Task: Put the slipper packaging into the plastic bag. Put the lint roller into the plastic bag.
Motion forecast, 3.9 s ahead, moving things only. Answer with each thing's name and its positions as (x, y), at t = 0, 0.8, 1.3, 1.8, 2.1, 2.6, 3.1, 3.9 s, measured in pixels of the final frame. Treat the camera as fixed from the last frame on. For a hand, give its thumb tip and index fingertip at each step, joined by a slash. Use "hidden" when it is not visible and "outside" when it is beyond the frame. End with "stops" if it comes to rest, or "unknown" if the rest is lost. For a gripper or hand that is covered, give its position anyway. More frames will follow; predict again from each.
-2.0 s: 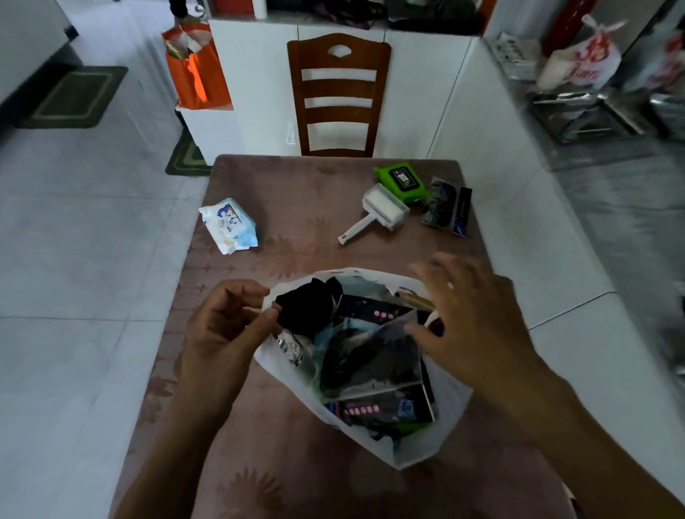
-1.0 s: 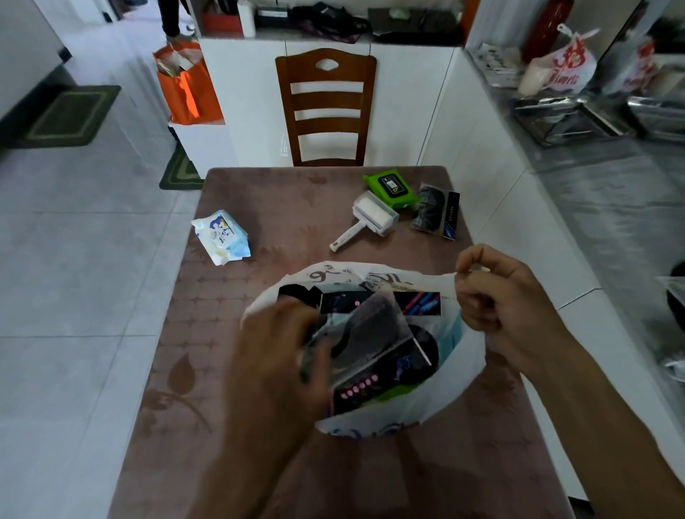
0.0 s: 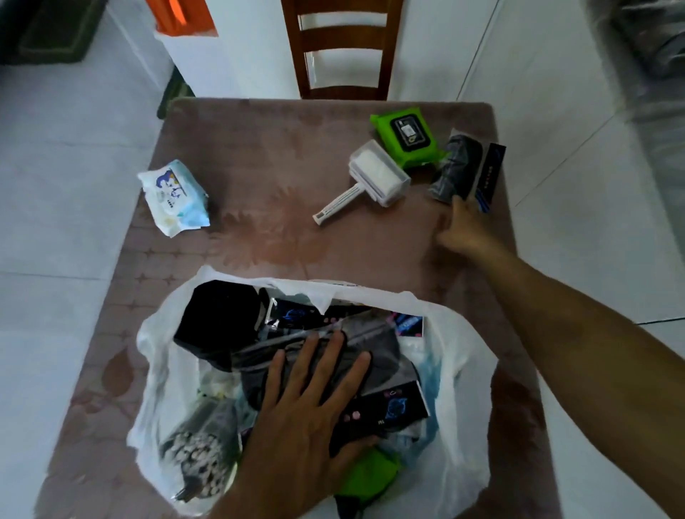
white plastic bag: (316, 401) (314, 404) (318, 423) (258, 487) (253, 518) outside (287, 424) (295, 497)
black item in clear packaging: (468, 171) (465, 173) (470, 271) outside (266, 469) (290, 469) stops
white lint roller: (375, 175) (375, 175) (375, 175) (375, 175) (375, 175) (375, 175) (374, 173) (350, 229)
left hand: (378, 431)/(363, 355) (375, 431)/(360, 353) (371, 474)/(354, 381) outside (124, 507)/(84, 469) (98, 417)/(92, 464) (141, 381)/(140, 377) (87, 381)/(131, 376)
right hand: (439, 236)/(459, 200) (432, 223)/(446, 204) outside (346, 513)/(323, 512) (325, 485)/(375, 400) (292, 393)/(290, 355) (341, 228)/(324, 201) (471, 162)/(448, 151)

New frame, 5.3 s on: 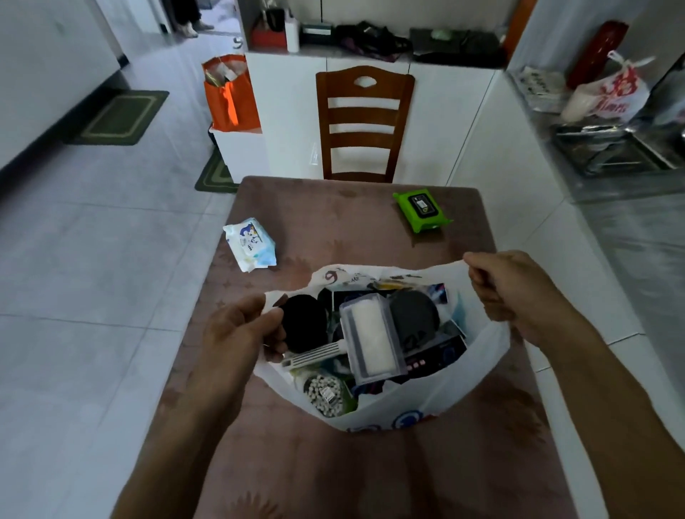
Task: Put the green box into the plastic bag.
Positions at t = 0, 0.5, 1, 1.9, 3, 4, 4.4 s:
white plastic bag: (383, 348) (393, 339) (395, 313) (401, 333) (402, 338) (378, 364) (377, 357)
green pack with black lid: (422, 210) (427, 206) (422, 208) (379, 274) (413, 255) (323, 346) (317, 365)
left hand: (275, 312)/(289, 315) (327, 289)/(310, 312) (329, 276)/(323, 296) (319, 294)/(321, 313) (314, 295)/(319, 302) (275, 323)/(288, 310) (291, 322)/(293, 298)
right hand: (463, 256)/(483, 283) (426, 232)/(433, 234) (402, 232)/(405, 231) (397, 283)/(404, 283) (408, 267)/(407, 243) (338, 344)/(339, 273) (480, 273)/(463, 280)

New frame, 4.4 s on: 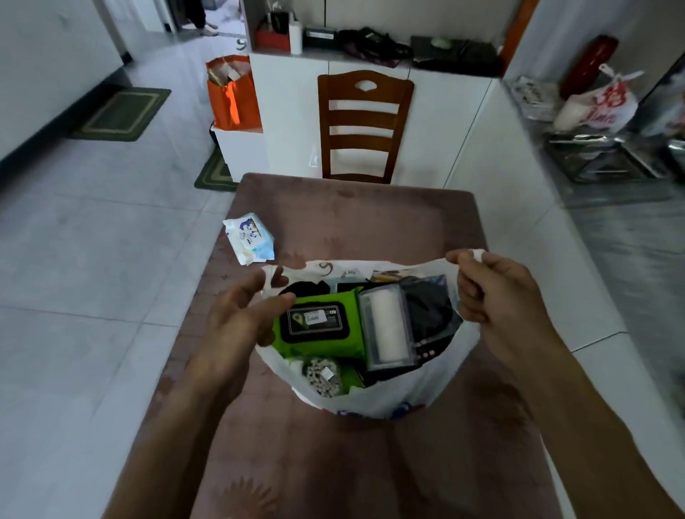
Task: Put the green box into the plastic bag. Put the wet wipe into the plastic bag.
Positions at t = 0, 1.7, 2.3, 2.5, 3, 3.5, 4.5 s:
white plastic bag: (369, 337) (335, 333) (351, 346) (361, 351) (378, 348) (372, 333) (373, 323)
blue and white wet wipe pack: (249, 239) (250, 249) (254, 348) (210, 291) (349, 293) (351, 284) (361, 273)
left hand: (289, 302)/(291, 280) (250, 284)/(253, 282) (254, 331)/(237, 312) (233, 283)/(190, 242) (355, 280)/(373, 281) (393, 288)/(385, 268) (274, 250)/(285, 258)
right hand: (468, 262)/(452, 267) (416, 244)/(415, 265) (452, 271)/(434, 281) (453, 276)/(438, 286) (461, 265)/(449, 280) (450, 249)/(435, 262) (456, 232)/(460, 237)

